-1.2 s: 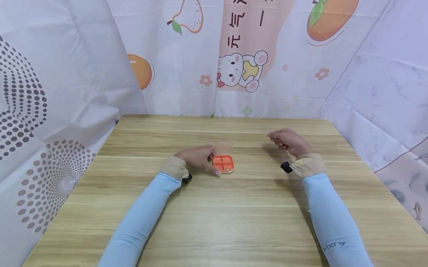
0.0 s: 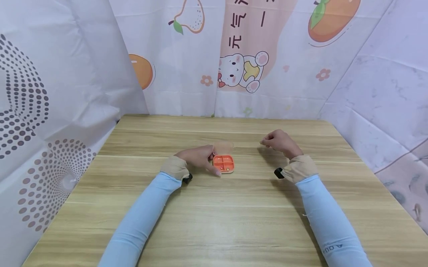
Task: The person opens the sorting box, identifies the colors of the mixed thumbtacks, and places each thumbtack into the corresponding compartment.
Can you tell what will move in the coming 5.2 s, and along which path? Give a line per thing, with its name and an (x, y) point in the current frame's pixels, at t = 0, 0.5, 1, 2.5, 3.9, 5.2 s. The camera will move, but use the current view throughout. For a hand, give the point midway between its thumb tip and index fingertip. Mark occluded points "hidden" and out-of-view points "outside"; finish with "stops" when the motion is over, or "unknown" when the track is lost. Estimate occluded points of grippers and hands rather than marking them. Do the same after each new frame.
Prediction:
yellow thumbtack: (261, 142) (258, 144) (254, 146) (245, 149) (235, 155) (229, 157)
right hand: (267, 143) (263, 144) (259, 146) (250, 151) (239, 156) (233, 160)

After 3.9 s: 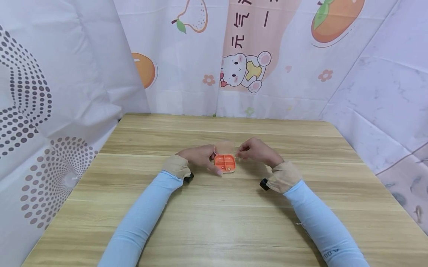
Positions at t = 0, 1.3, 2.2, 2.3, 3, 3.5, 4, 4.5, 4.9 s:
clear hinged lid of the orange sorting box: (225, 147) (225, 147) (225, 147) (225, 147) (225, 147) (225, 147) (224, 150) (224, 153) (225, 156)
right hand: (241, 156) (235, 160) (240, 146) (239, 146) (237, 144) (237, 145) (238, 149) (237, 153) (237, 155)

